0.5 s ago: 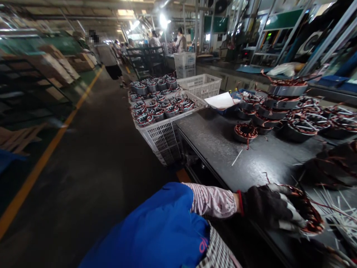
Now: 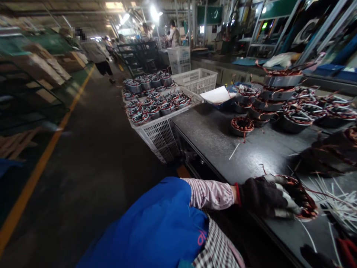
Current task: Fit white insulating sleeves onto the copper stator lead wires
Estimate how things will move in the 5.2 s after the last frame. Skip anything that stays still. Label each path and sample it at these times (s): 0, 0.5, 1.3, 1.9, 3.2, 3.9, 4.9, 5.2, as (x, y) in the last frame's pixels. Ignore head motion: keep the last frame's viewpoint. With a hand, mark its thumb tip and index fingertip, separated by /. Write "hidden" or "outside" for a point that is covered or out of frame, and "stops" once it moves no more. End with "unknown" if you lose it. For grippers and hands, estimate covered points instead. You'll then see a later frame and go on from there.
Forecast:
copper-wound stator: (294, 197) (288, 195) (288, 195) (289, 195) (289, 198) (286, 195) stops
white insulating sleeve: (307, 234) (287, 234) (291, 213) hidden hidden hidden hidden hidden
white insulating sleeve: hidden hidden hidden hidden hidden hidden (293, 207) (291, 214)
left hand: (289, 213)/(292, 221) (279, 201)/(287, 199) (285, 205)/(289, 207) (288, 209)/(294, 213) (289, 213)/(315, 216) (279, 202)/(295, 204) unknown

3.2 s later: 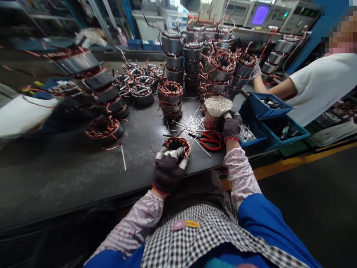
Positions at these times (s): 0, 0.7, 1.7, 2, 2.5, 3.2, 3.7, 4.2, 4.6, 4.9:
red-handled scissors: (208, 139) (208, 139) (208, 139) (208, 139) (208, 139) (208, 139) (208, 139) (205, 138) (210, 141) (215, 158)
white insulating sleeve: hidden hidden (177, 157) (179, 163) (179, 161) (179, 163) (194, 146) hidden hidden hidden
left hand: (183, 158)/(188, 147) (176, 159)/(181, 150) unknown
right hand: (227, 112)/(228, 110) (240, 108)/(233, 109) (183, 173)/(179, 173) (178, 163)/(180, 163) (178, 162)/(178, 164) (174, 168)/(175, 171) (195, 144)/(193, 145) (205, 141)/(206, 137) (206, 144)/(208, 141) (207, 161)/(208, 152)

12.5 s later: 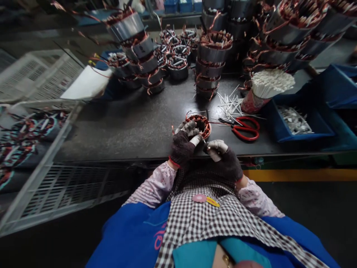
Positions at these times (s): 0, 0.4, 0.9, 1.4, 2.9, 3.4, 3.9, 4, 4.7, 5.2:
white insulating sleeve: (204, 142) (202, 134) (204, 136) (208, 138) hidden hidden hidden hidden hidden hidden
white insulating sleeve: hidden hidden hidden hidden hidden hidden (216, 148) (217, 149) (210, 139) (208, 135)
left hand: (197, 135)/(198, 124) (198, 138)/(204, 134) (200, 139)/(206, 134) (202, 140)/(207, 133) (189, 137)/(198, 139) (199, 138)/(202, 139) (198, 136)/(203, 127) (197, 136)/(201, 126) (201, 135)/(204, 135) (202, 137)/(210, 134)
right hand: (205, 149)/(205, 147) (199, 139)/(203, 140) (203, 137)/(203, 138) (205, 141)/(207, 148) (205, 134)/(207, 126) (275, 91)/(278, 91) (227, 160)/(226, 165) (221, 165)/(221, 169) (205, 139)/(208, 140) (205, 138)/(208, 139)

